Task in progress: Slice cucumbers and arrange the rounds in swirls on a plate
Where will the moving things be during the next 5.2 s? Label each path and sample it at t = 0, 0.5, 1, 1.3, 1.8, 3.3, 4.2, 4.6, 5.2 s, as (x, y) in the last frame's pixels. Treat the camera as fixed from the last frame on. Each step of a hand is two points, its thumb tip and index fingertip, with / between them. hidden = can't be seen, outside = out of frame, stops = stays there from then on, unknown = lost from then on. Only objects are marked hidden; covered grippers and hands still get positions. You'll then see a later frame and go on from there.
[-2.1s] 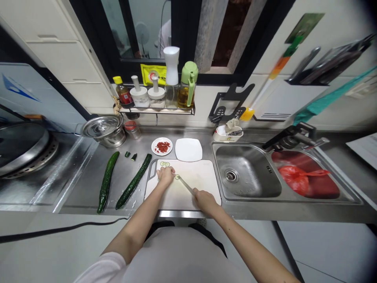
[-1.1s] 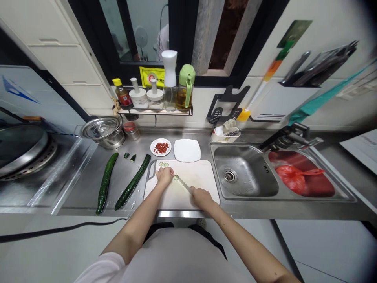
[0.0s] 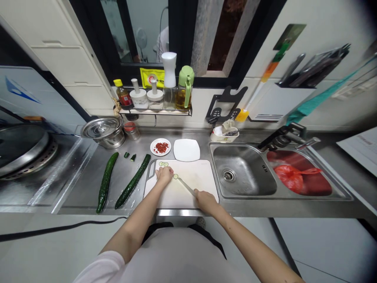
kitchen knife: (187, 186) (196, 180) (197, 176) (196, 176) (195, 175) (196, 176) (186, 186) (185, 184) (184, 184)
cucumber slice: (176, 177) (176, 176) (176, 175) (176, 175) (164, 181) hidden hidden hidden hidden
left hand: (173, 174)/(173, 174) (175, 174)/(175, 173) (174, 174)/(175, 173) (174, 174)/(175, 173) (163, 182)/(163, 181) (167, 163)/(168, 163) (172, 173)/(172, 173) stops
right hand: (200, 197)/(196, 195) (202, 190)/(203, 189) (202, 184)/(202, 184) (201, 184)/(201, 184) (201, 185)/(201, 184) (204, 187)/(201, 184) (196, 195)/(194, 194) stops

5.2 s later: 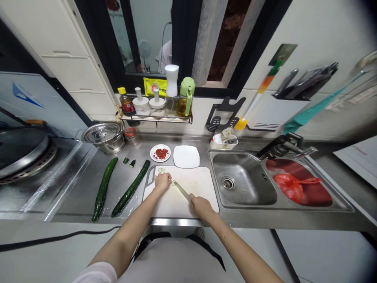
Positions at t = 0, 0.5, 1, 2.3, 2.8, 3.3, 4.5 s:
kitchen knife: (183, 192) (183, 191) (183, 191) (185, 194) (194, 186) stops
cucumber slice: (173, 182) (174, 183) (174, 183) (174, 183) (174, 183) (174, 185) (158, 184)
left hand: (171, 180)/(171, 180) (171, 181)/(171, 180) (171, 181)/(171, 180) (170, 180)/(171, 180) (173, 182)/(172, 181) (171, 185)/(171, 184) (157, 183)/(157, 181)
right hand: (195, 202)/(191, 200) (195, 202)/(190, 199) (194, 201)/(189, 198) (199, 207)/(194, 203) (201, 197)/(199, 196) (200, 195)/(200, 194) (199, 194)/(199, 194)

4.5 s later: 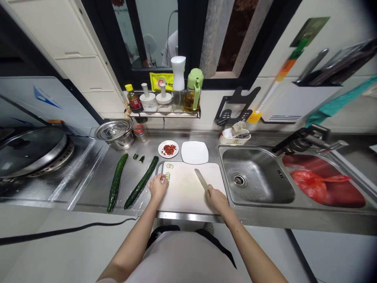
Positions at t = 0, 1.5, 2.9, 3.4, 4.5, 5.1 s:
kitchen knife: (202, 181) (201, 181) (192, 191) (192, 189) (194, 192) (195, 193)
cucumber slice: (171, 166) (185, 180) stops
left hand: (165, 179)/(165, 176) (183, 180)/(183, 180) (182, 178)/(180, 178) stops
right hand: (208, 191)/(208, 190) (209, 192)/(207, 191) (203, 203)/(201, 201) (203, 202)/(199, 199) (206, 206)/(202, 202) (206, 207)/(202, 203)

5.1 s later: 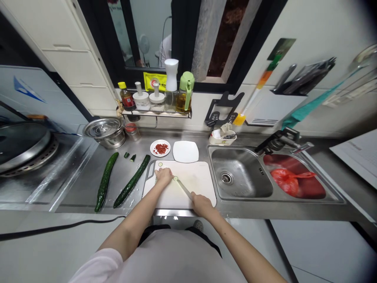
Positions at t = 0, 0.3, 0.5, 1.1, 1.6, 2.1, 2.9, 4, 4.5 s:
kitchen knife: (185, 189) (190, 185) (194, 178) stops
cucumber slice: (175, 178) (176, 178) (176, 178) (176, 177) (175, 178) (156, 186) (157, 186) (157, 186) hidden
cucumber slice: (160, 164) (160, 164) (160, 164) (160, 164) (160, 164) (160, 164) (160, 164) (160, 163) (172, 172)
left hand: (173, 176)/(171, 176) (171, 174)/(171, 176) (175, 176)/(173, 175) (173, 176)/(175, 176) (173, 178)/(174, 177) (155, 185)/(155, 185) (157, 171)/(156, 167) (159, 164)/(160, 162) (170, 172)/(171, 169)
right hand: (196, 201)/(192, 198) (198, 195)/(197, 194) (201, 188)/(200, 187) stops

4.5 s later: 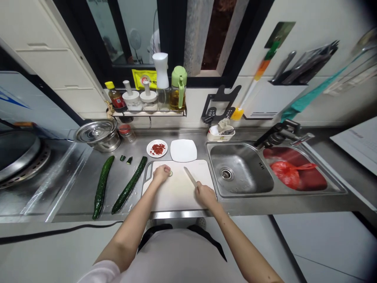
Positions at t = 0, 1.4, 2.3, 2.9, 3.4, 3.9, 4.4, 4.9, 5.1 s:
kitchen knife: (191, 177) (182, 187) (181, 186) (180, 185) (180, 185) (182, 186) (181, 186) (182, 187) (183, 188)
right hand: (199, 188)/(197, 187) (192, 196)/(191, 195) (193, 195)/(191, 194) (192, 194)/(189, 193) (192, 194)/(188, 192) (194, 196)/(191, 194) (193, 195)/(189, 193) (195, 199)/(192, 196) (195, 197)/(193, 196)

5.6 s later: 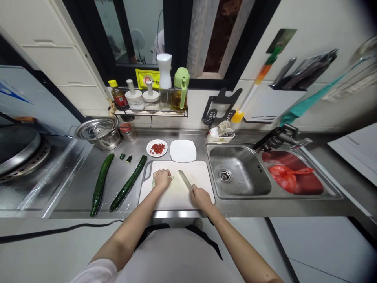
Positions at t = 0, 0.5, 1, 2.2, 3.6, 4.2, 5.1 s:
kitchen knife: (186, 181) (202, 179) (205, 177) (201, 174) (205, 171) stops
white square plate: (183, 151) (183, 151) (183, 151) (183, 151) (184, 152) (180, 176) (179, 179)
cucumber slice: (172, 178) (171, 179) (170, 179) (156, 180) hidden hidden hidden
left hand: (171, 177)/(170, 177) (170, 179)/(170, 179) (169, 179)/(169, 179) (158, 180)/(158, 177) (170, 156)/(171, 154) (165, 182)/(164, 178) (163, 189)/(163, 182)
right hand: (193, 191)/(193, 190) (204, 185)/(204, 186) (206, 182)/(210, 179) (205, 177)/(208, 176) unknown

